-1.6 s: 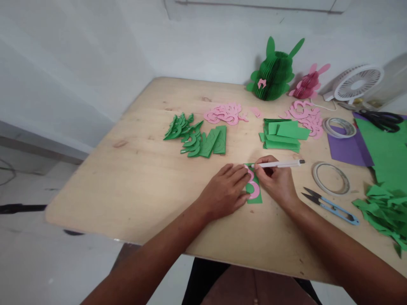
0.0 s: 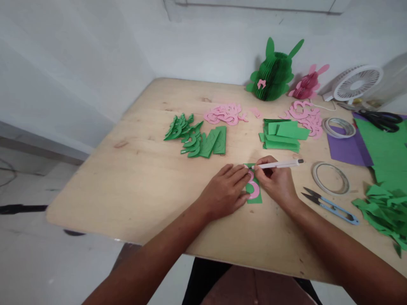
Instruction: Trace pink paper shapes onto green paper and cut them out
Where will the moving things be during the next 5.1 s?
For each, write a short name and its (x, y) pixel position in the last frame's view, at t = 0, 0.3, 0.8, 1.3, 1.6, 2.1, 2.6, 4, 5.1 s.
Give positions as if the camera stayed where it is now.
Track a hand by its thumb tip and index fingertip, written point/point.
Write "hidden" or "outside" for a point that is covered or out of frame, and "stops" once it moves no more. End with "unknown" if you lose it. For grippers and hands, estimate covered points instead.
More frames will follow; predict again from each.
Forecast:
right hand: (256, 168)/(256, 169) (256, 169)/(256, 169) (256, 169)/(256, 169) (256, 169)/(257, 169) (258, 169)/(257, 170) (258, 169)/(258, 170) (260, 170)/(261, 172) (262, 171)/(262, 172) (262, 172)/(262, 175)

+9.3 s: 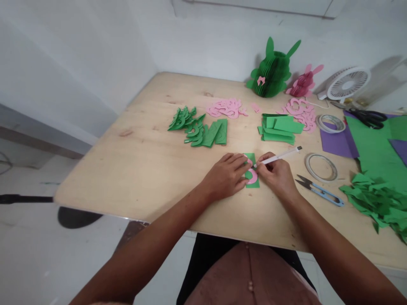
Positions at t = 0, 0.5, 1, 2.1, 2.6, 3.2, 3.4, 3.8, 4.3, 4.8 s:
white pen: (278, 157) (277, 157) (278, 157) (280, 158) (283, 157) (277, 182) (278, 190) (280, 188) stops
right hand: (258, 165)/(259, 166) (258, 165)/(258, 166) (259, 165)/(260, 167) (260, 166)/(261, 168) (261, 164)/(262, 167) (259, 173)/(252, 170) stops

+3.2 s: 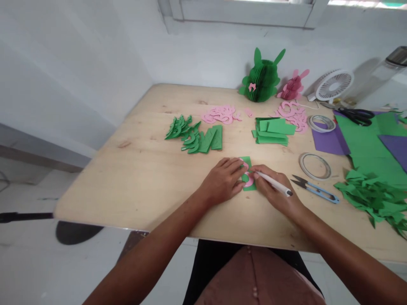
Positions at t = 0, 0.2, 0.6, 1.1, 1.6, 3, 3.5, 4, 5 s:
white pen: (273, 182) (273, 190) (275, 188) (276, 185) (274, 187) (279, 170) stops
right hand: (255, 175)/(248, 173) (256, 178)/(248, 175) (256, 177)/(249, 173) (257, 175)/(250, 172) (256, 176)/(249, 172) (255, 170)/(256, 172) stops

